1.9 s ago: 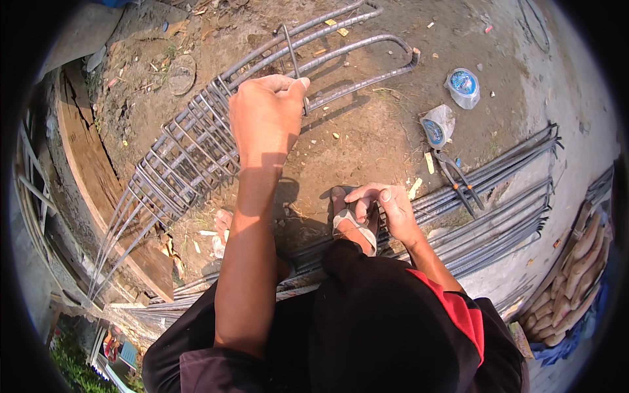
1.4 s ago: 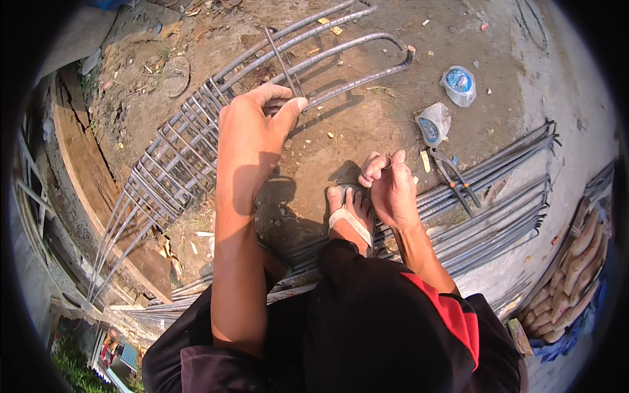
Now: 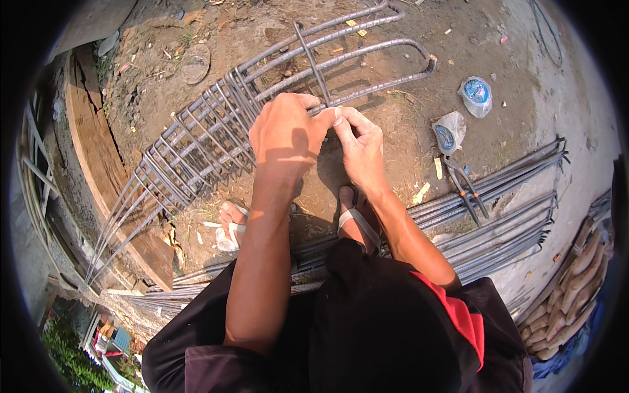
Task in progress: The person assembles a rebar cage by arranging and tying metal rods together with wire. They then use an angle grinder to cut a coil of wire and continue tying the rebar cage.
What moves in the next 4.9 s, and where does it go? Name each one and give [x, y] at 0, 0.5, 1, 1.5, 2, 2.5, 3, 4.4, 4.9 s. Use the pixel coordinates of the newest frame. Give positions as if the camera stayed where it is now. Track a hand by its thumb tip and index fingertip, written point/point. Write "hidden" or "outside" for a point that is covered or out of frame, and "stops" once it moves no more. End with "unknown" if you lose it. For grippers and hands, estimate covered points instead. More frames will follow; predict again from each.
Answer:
thin strand of tie wire: [334, 114] [329, 116] [343, 120] [342, 125] [401, 150] [515, 125] [465, 176] outside hidden
left hand: [332, 110]/[308, 105] [324, 105]/[312, 107] [328, 116]/[319, 116] [332, 110]/[321, 104] [378, 112]/[363, 97] [456, 140]/[458, 174] [487, 174]/[477, 214] outside unknown
right hand: [333, 117]/[327, 117] [334, 122]/[334, 119] [362, 132]/[357, 124] [353, 131]/[350, 127] [419, 166]/[417, 165] [599, 110]/[593, 91] [455, 162]/[418, 158] unknown

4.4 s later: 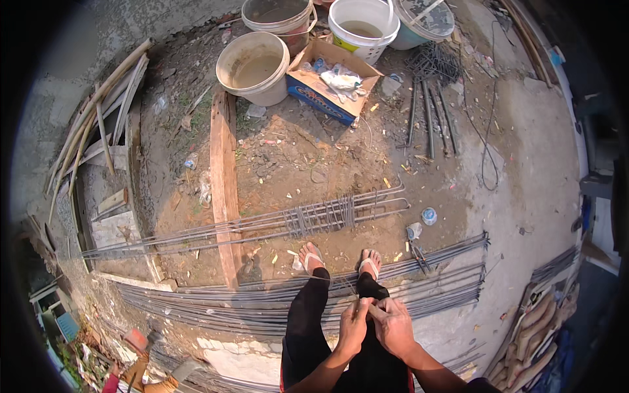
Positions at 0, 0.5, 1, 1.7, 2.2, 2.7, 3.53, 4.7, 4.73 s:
left hand: [364, 299]/[375, 305] [131, 53]/[131, 55] [291, 281]/[276, 259] [432, 220]/[416, 210] [467, 267]/[455, 253] [434, 324]/[430, 312] [428, 367]/[422, 363] [508, 385]/[503, 384] [509, 385]/[505, 383]
right hand: [375, 319]/[369, 308] [389, 363]/[412, 337] [392, 365]/[388, 361] [355, 376]/[356, 371] [346, 384]/[346, 379] [323, 388]/[320, 382] outside [524, 363]/[516, 365] [523, 361]/[516, 363]

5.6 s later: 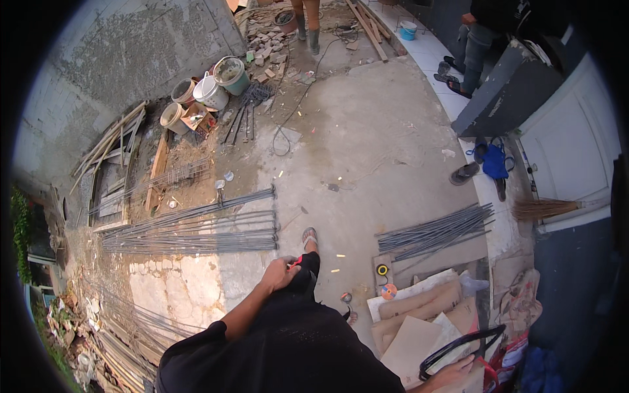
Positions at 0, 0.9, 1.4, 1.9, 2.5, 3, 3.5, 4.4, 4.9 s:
coil of black wire: [462, 350] [328, 36] [310, 11] outside outside outside outside [310, 4] outside
blue-grey angle grinder: hidden hidden [348, 27] [348, 27] [348, 27] [348, 27] [348, 27] [352, 30] [351, 10]
left hand: [299, 268]/[296, 261] [310, 43]/[305, 42] [314, 30]/[307, 32] [310, 3]/[308, 5] outside outside outside/[291, 2] [306, 1]/[305, 1] outside
right hand: [472, 356]/[474, 358] [347, 33]/[349, 39] [319, 23]/[321, 24] [313, 2]/[314, 4] outside outside [338, 7]/[339, 10] [347, 32]/[351, 36] [350, 12]/[352, 15]

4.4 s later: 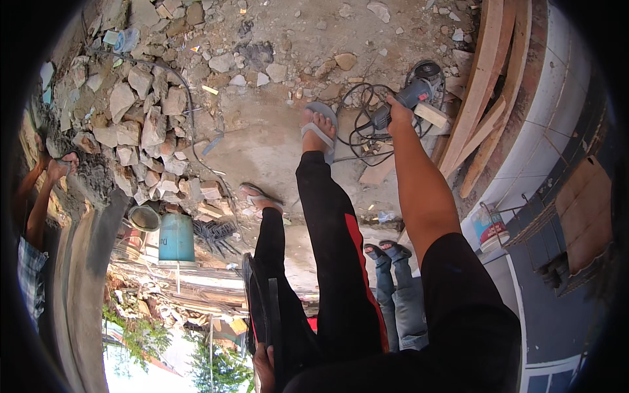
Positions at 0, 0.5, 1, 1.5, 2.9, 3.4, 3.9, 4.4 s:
coil of black wire: [260, 305] [271, 322] [242, 336] [244, 354] [289, 349] [266, 351] [239, 331] [225, 292]
blue-grey angle grinder: [407, 97] [455, 156] [350, 368] outside [230, 367] [230, 348] [223, 345] [217, 315]
left hand: [268, 345]/[268, 347] [287, 353]/[286, 358] [258, 352]/[267, 345] [246, 361]/[247, 355] [291, 358]/[292, 353] [274, 359]/[274, 355] [243, 336]/[247, 334] [220, 297]/[225, 296]
right hand: [388, 93]/[392, 105] [442, 165]/[434, 167] [377, 376]/[372, 348] outside [239, 374]/[233, 365] [237, 351]/[232, 349] [228, 348]/[225, 345] [221, 318]/[218, 314]

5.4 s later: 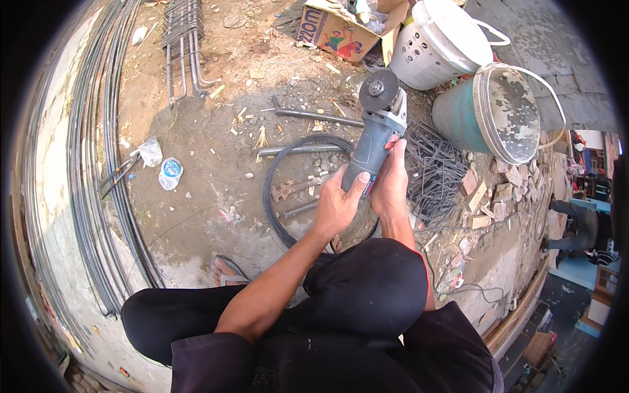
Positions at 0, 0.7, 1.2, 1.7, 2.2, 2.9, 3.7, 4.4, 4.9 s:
coil of black wire: [319, 195] [319, 195] [319, 195] [327, 195] [330, 196] [339, 194] [331, 198] [322, 201] [320, 205]
blue-grey angle grinder: [374, 140] [398, 166] [395, 159] [371, 163] [363, 169] [348, 153] [391, 168] [352, 136] [348, 141]
left hand: [369, 174]/[362, 170] [392, 202]/[389, 196] [387, 199]/[373, 195] [284, 165]/[276, 165] [283, 156]/[280, 164] [284, 156]/[283, 166] [295, 146]/[294, 141] [302, 147]/[298, 147] [315, 146]/[305, 149]
right hand: [406, 142]/[375, 138] [419, 169]/[393, 166] [384, 160]/[385, 162] [359, 172]/[368, 163] [353, 180]/[361, 170] [340, 163]/[347, 151] [382, 176]/[388, 171] [347, 141]/[349, 131] [341, 142]/[342, 134]

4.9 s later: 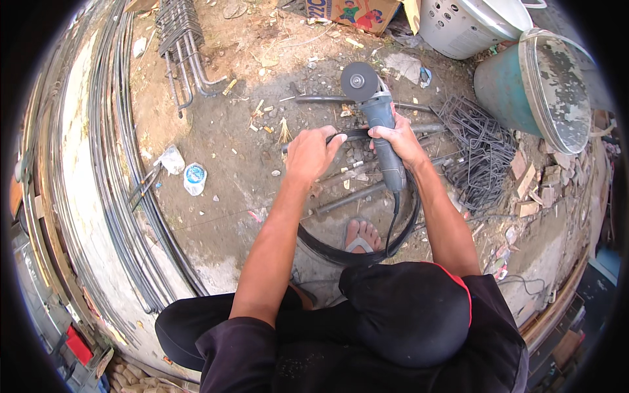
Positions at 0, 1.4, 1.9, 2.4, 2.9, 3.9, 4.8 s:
blue-grey angle grinder: [379, 126] [375, 149] [398, 148] [382, 159] [383, 153] [383, 153] [379, 144]
left hand: [341, 136]/[331, 140] [309, 144]/[310, 155] [311, 144]/[313, 155] stops
right hand: [371, 129]/[372, 117] [369, 164]/[384, 135] [384, 156]/[393, 140] [374, 170]/[390, 151] [373, 164]/[388, 150] [374, 166]/[391, 149] [369, 158]/[384, 145]

